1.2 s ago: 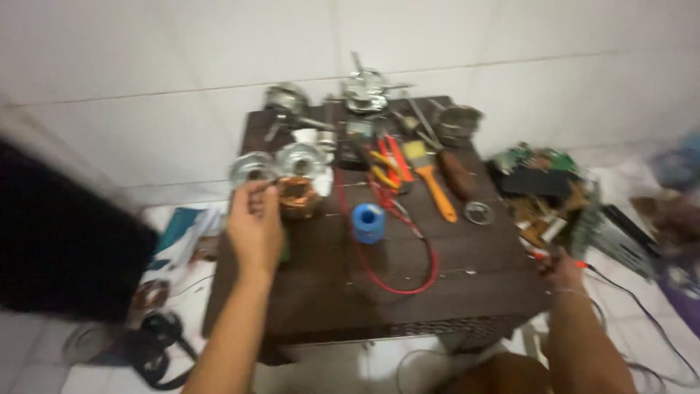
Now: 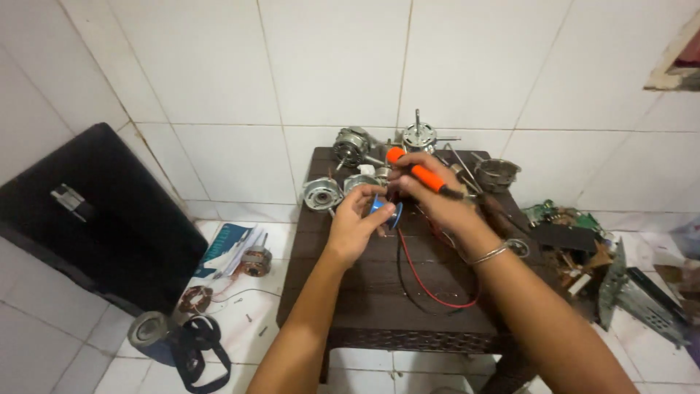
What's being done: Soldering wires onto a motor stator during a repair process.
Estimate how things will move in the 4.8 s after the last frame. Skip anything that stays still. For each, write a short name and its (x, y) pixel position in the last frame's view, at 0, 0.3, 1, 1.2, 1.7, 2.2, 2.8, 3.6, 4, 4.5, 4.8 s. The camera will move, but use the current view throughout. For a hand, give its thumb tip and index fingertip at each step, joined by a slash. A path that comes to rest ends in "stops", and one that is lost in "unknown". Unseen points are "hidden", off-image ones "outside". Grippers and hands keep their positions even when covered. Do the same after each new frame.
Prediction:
orange-handled soldering iron: (409, 166) (393, 179) (405, 176) (409, 174) (409, 177) (431, 176) (434, 182) (430, 185) stops
blue solder wire spool: (385, 211) (373, 211) (363, 225) (335, 219) (336, 219) (325, 218) stops
left hand: (393, 207)/(384, 192) (380, 207)/(373, 198) (375, 214)/(374, 217) (338, 207)/(336, 212) (336, 208)/(333, 210) (328, 204)/(328, 201) (334, 214)/(335, 214) stops
right hand: (398, 180)/(398, 161) (385, 191)/(384, 175) (396, 183)/(400, 170) (402, 180)/(397, 176) (408, 179)/(398, 170) (436, 165)/(426, 169) (437, 166)/(427, 181) (433, 169)/(423, 183) stops

